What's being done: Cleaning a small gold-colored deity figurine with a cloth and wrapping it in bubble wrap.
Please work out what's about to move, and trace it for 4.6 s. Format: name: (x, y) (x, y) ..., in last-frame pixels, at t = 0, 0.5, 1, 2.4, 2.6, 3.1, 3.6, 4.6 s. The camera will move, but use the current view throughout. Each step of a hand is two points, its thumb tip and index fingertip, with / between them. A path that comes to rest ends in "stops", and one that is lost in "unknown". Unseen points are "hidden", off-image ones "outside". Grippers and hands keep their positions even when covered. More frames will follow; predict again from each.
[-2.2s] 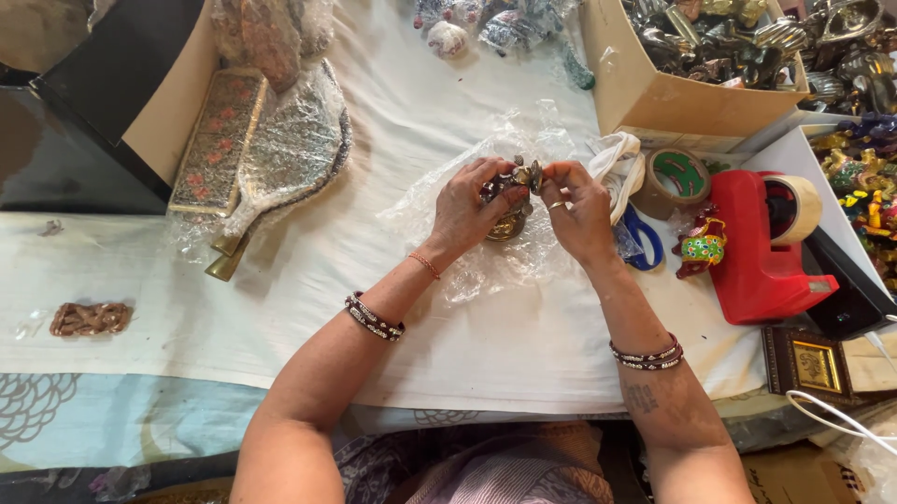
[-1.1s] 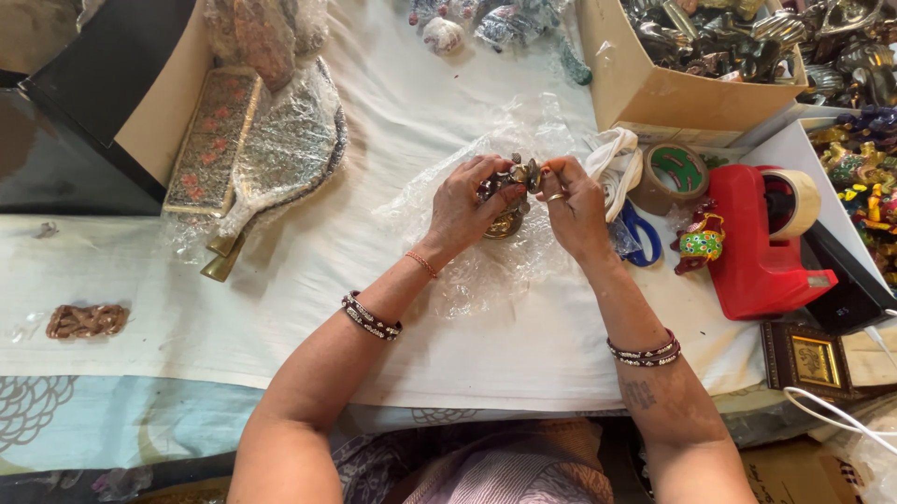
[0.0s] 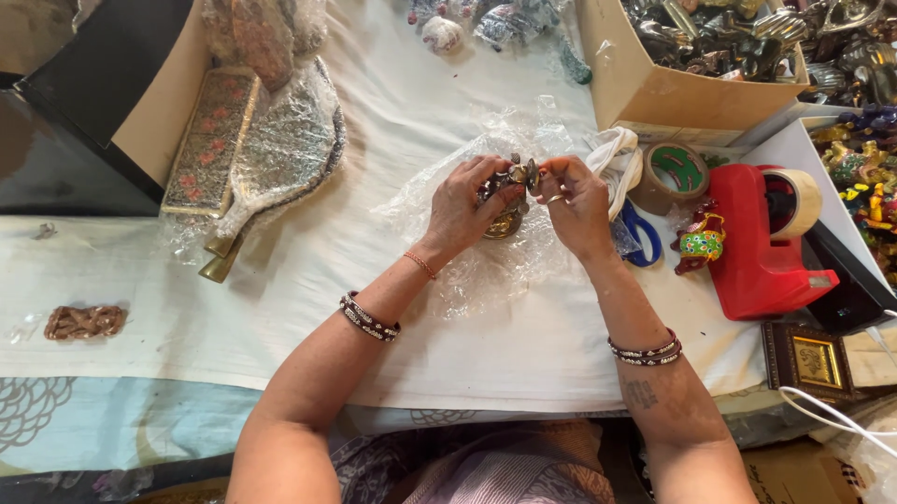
small gold deity figurine: (506, 195) (505, 195) (504, 195) (508, 194) (508, 193) (506, 193) (507, 192) (495, 171)
left hand: (517, 191)/(506, 167) (514, 190)/(504, 167) (515, 190)/(505, 168) (518, 185)/(507, 169) (519, 187)/(508, 168) (516, 187)/(507, 165) (516, 185)/(507, 165) (484, 160)/(476, 138)
right hand: (543, 174)/(541, 171) (542, 178)/(537, 172) (542, 191)/(538, 168) (541, 169)/(535, 168) (558, 174)/(551, 155) (567, 177)/(554, 181) (556, 178)/(546, 178) (484, 212)/(513, 156)

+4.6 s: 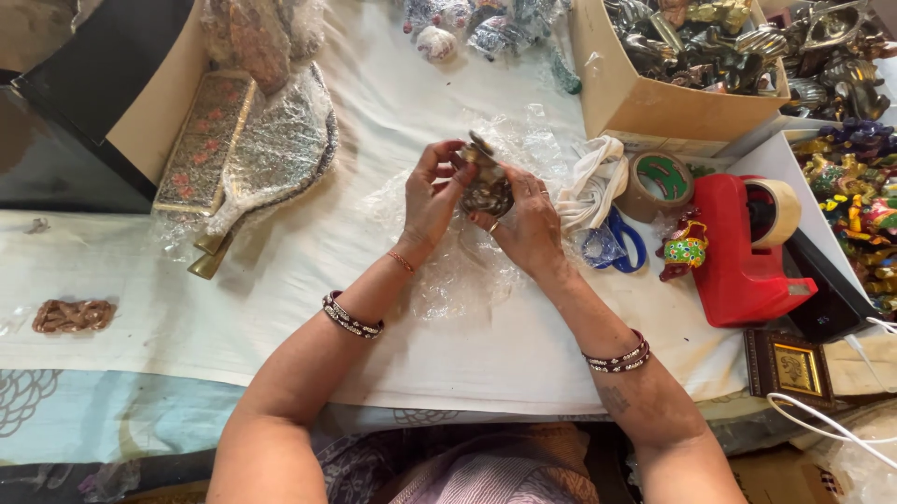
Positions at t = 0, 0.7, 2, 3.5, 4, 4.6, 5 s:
small gold deity figurine: (484, 178) (498, 181) (479, 193) (496, 198) (470, 181) (485, 181) (443, 179)
white cleaning cloth: (594, 181) (594, 181) (483, 161) (530, 227) (510, 228) (522, 210) (471, 214)
left hand: (473, 167)/(465, 145) (506, 198)/(485, 146) (495, 216)/(482, 170) (499, 196)/(491, 163) (468, 171)/(468, 158) (458, 158)/(476, 147) (452, 157)/(459, 159)
right hand: (473, 218)/(502, 163) (524, 175)/(508, 164) (511, 190)/(484, 174) (510, 207)/(498, 194) (509, 209)/(498, 185) (518, 187)/(520, 164) (482, 213)/(485, 197)

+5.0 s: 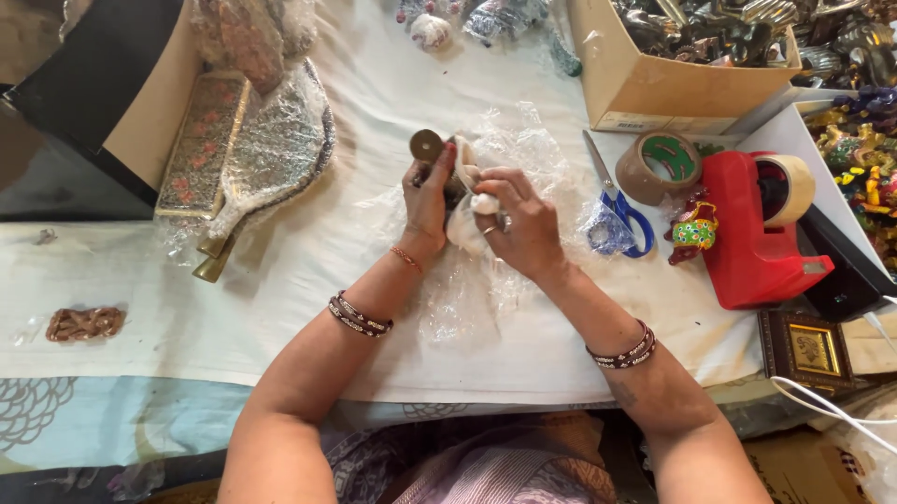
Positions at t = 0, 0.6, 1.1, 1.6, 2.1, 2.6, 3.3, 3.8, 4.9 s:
small gold deity figurine: (440, 171) (436, 176) (462, 188) (452, 178) (448, 180) (460, 182) (461, 183) (458, 177) (450, 170)
white cleaning cloth: (468, 206) (469, 203) (509, 220) (473, 216) (476, 213) (504, 218) (508, 222) (477, 221) (491, 184)
left hand: (448, 148)/(456, 149) (445, 148)/(454, 145) (466, 163)/(470, 155) (459, 154)/(463, 147) (455, 154)/(463, 149) (463, 156)/(468, 151) (462, 160)/(469, 150) (460, 156)/(467, 147) (437, 150)/(436, 132)
right hand: (481, 204)/(484, 187) (467, 218)/(468, 201) (504, 190)/(502, 180) (480, 212)/(480, 203) (486, 205)/(483, 201) (509, 187)/(504, 187) (511, 187)/(507, 188) (475, 213)/(483, 208) (470, 209)/(499, 149)

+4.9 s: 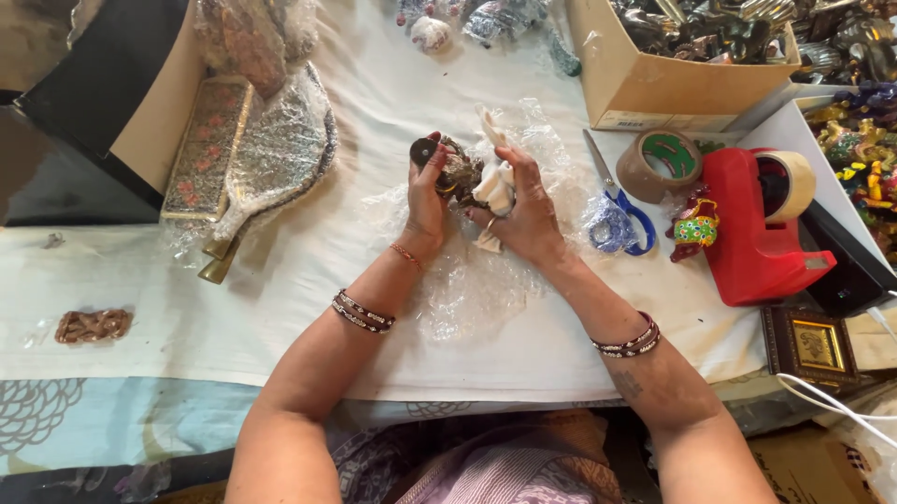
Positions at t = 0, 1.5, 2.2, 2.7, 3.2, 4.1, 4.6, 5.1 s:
small gold deity figurine: (453, 169) (455, 156) (455, 155) (484, 174) (459, 155) (458, 156) (502, 194) (508, 195)
white cleaning cloth: (493, 182) (498, 174) (497, 161) (524, 207) (495, 185) (493, 188) (568, 142) (563, 169)
left hand: (440, 149)/(439, 131) (455, 150)/(471, 153) (451, 149)/(474, 162) (480, 164)/(492, 173) (453, 148)/(476, 164) (455, 148)/(473, 163) (514, 198)/(504, 185) (522, 232)/(506, 185)
right hand: (472, 208)/(501, 147) (489, 192)/(495, 172) (500, 186)/(499, 178) (510, 179)/(500, 182) (493, 189)/(493, 183) (489, 192)/(492, 184) (553, 149)/(545, 138) (538, 155)/(525, 160)

